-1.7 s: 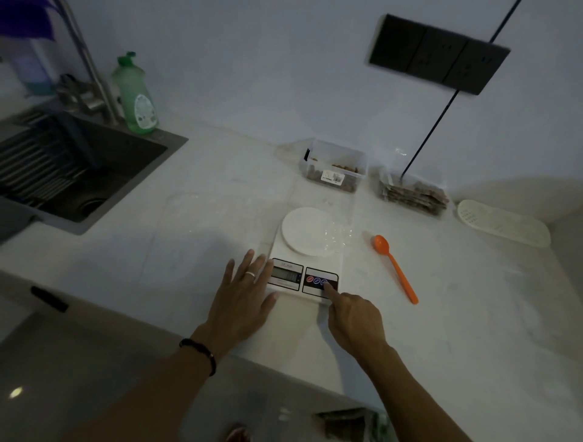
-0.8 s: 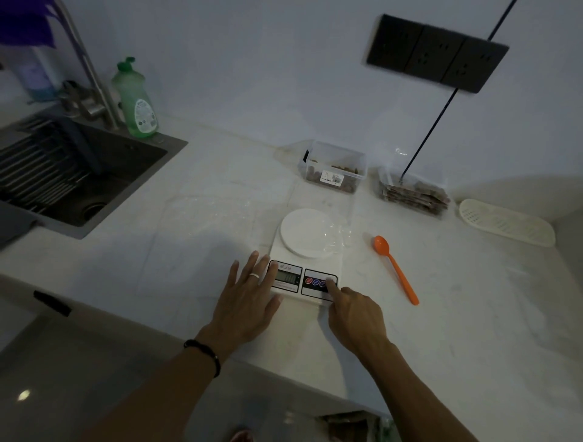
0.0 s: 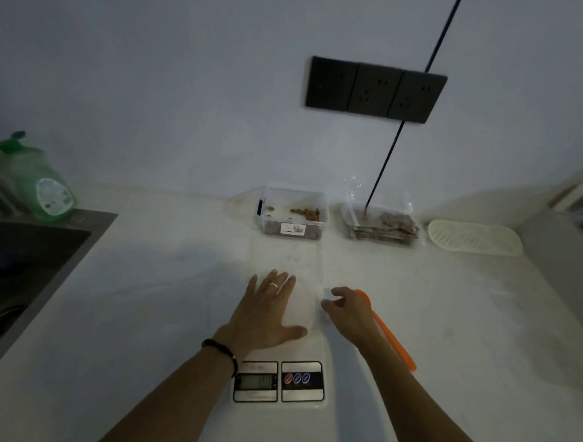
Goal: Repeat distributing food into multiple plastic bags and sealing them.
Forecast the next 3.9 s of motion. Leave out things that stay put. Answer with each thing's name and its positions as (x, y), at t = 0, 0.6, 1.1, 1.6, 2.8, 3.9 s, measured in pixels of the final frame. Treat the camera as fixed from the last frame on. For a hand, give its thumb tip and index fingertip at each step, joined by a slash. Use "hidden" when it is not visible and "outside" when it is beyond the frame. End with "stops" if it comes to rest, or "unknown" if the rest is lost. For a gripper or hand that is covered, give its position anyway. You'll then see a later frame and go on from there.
orange plastic spoon: (386, 330) (386, 330) (386, 330) (385, 305) (302, 214) (317, 192)
clear plastic bag: (293, 305) (300, 302) (315, 300) (318, 300) (240, 221) (262, 211)
left hand: (306, 325)/(293, 271) (335, 315)/(314, 243) (347, 312)/(335, 260) (348, 312)/(334, 260) (267, 226)/(252, 191) (287, 215)/(276, 184)
right hand: (324, 301)/(331, 290) (328, 292)/(320, 290) (366, 292)/(368, 305) (373, 308)/(382, 314) (307, 212)/(301, 216) (331, 198)/(319, 195)

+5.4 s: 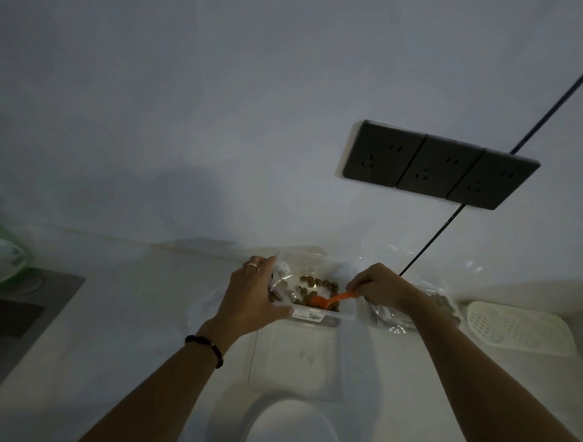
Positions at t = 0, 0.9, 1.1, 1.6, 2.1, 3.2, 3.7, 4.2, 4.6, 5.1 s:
orange plastic spoon: (345, 295) (347, 278) (351, 268) (346, 264) (359, 281) (340, 286) (347, 261) (349, 260) (339, 278) (315, 296)
clear plastic bag: (257, 297) (262, 292) (274, 287) (285, 286) (265, 285) (263, 292) (290, 286) (293, 284) (262, 285) (252, 288)
left hand: (295, 307)/(279, 257) (299, 307)/(282, 249) (309, 298)/(290, 246) (319, 286)/(295, 236) (294, 292)/(274, 241) (290, 304)/(273, 250) (321, 288)/(296, 236) (325, 288)/(297, 235) (289, 293)/(265, 239) (277, 305)/(259, 251)
right hand: (362, 292)/(348, 294) (373, 284)/(371, 281) (381, 273)/(379, 269) (374, 270)/(367, 260) (379, 283)/(375, 276) (370, 293)/(363, 288) (379, 260)/(370, 254) (387, 261)/(377, 254) (363, 276)/(355, 271) (339, 294)/(329, 290)

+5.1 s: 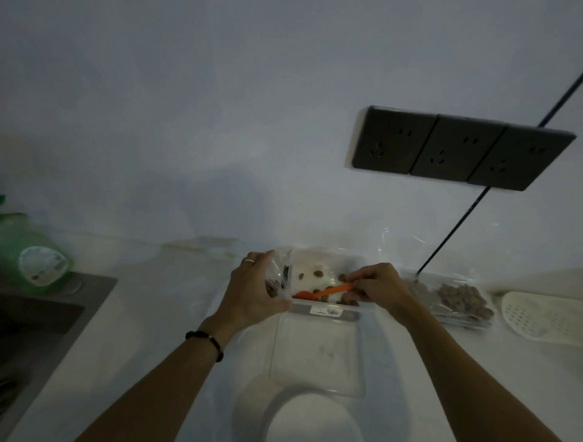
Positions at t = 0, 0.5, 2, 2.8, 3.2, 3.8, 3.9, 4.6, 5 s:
orange plastic spoon: (332, 291) (340, 289) (380, 248) outside outside stops
clear plastic bag: (268, 284) (272, 286) (308, 282) (375, 408) outside (358, 420) (352, 420) (349, 425) (326, 439)
left hand: (293, 300)/(273, 248) (297, 303)/(277, 250) (339, 290)/(309, 233) outside/(406, 355) outside/(409, 384) (342, 393)/(358, 367) (339, 383)/(355, 371) (345, 409)/(351, 378) outside
right hand: (357, 288)/(346, 284) (367, 289)/(358, 286) (430, 255)/(418, 244) outside outside (441, 412)/(427, 408) (437, 418)/(431, 430) (430, 432)/(431, 432) outside

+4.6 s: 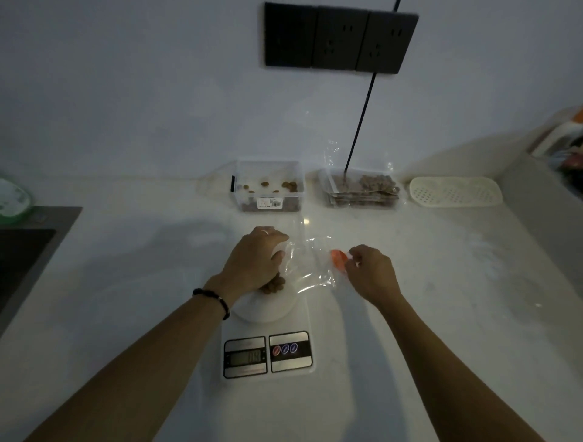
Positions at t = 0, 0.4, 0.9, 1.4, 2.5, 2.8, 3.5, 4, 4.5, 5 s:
clear plastic bag: (291, 271) (272, 276) (272, 276) (272, 276) (289, 259) (305, 261) (326, 229) (335, 213) (349, 198) (361, 187)
left hand: (281, 249)/(286, 232) (261, 334)/(245, 295) (247, 409)/(219, 336) (250, 397)/(223, 332) (315, 221)/(313, 209) (320, 210)/(321, 212) (323, 178)/(324, 183) (332, 163)/(332, 169) (343, 153)/(349, 163) (344, 185)/(344, 180)
right hand: (342, 253)/(347, 260) (318, 308)/(324, 277) (300, 353)/(309, 314) (299, 354)/(310, 315) (325, 245)/(319, 238) (334, 217)/(332, 223) (351, 169)/(360, 185) (360, 163)/(354, 170) (364, 160)/(365, 168) (404, 151)/(399, 158)

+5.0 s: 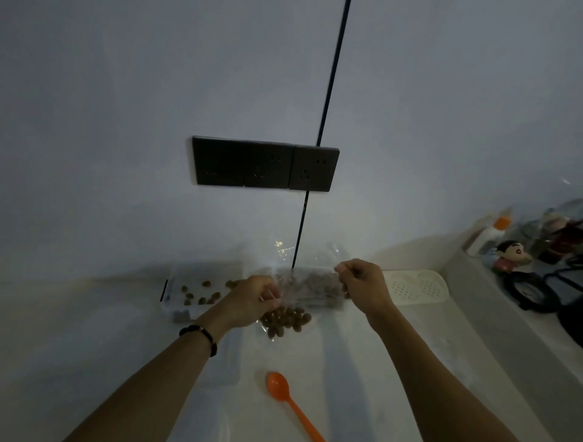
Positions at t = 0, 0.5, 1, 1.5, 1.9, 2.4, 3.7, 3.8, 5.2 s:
clear plastic bag: (301, 299) (315, 286) (315, 284) (307, 283) stops
clear plastic bag: hidden hidden hidden (406, 392) (406, 392) (375, 356) (196, 415) (187, 435) (187, 435)
left hand: (280, 302)/(280, 296) (295, 290)/(294, 277) (299, 298)/(295, 280) (399, 368)/(390, 338) (445, 404)/(430, 373) (392, 338)/(394, 339) (166, 420)/(169, 389) (158, 435)/(158, 402) outside
right hand: (339, 267)/(334, 274) (349, 276)/(343, 282) (344, 282)/(353, 272) (435, 365)/(441, 353) (453, 396)/(474, 371) (431, 371)/(424, 363) (244, 410)/(253, 382) (245, 409)/(254, 379) outside

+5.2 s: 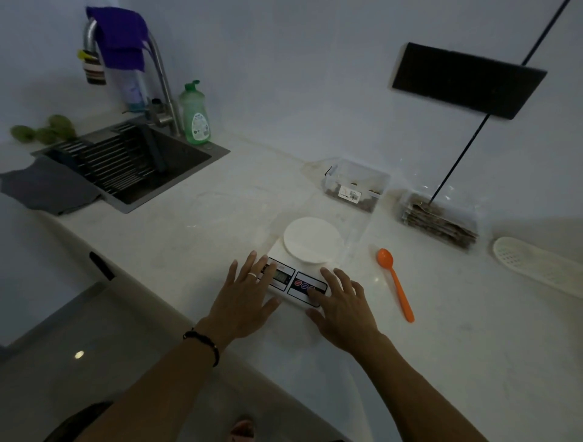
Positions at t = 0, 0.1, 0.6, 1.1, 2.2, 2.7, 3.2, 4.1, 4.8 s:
orange plastic spoon: (396, 283) (396, 283) (396, 283) hidden hidden (396, 280) (398, 224) (369, 188) (363, 179)
clear plastic bag: (317, 242) (317, 242) (317, 242) (317, 242) (334, 216) (341, 228) (343, 212) (316, 180) (317, 172)
left hand: (281, 294)/(272, 259) (282, 294)/(274, 258) (290, 272)/(283, 238) (314, 238)/(316, 206) (353, 234)/(356, 183) (361, 242)/(364, 202) (361, 223)/(358, 186) (335, 186)/(338, 158) (338, 177)/(334, 155)
right hand: (307, 307)/(307, 288) (307, 308)/(308, 286) (329, 279)/(339, 253) (351, 248)/(366, 232) (349, 214)/(347, 216) (386, 273)/(407, 280) (388, 221)/(393, 228) (382, 184)/(373, 188) (373, 181)/(366, 181)

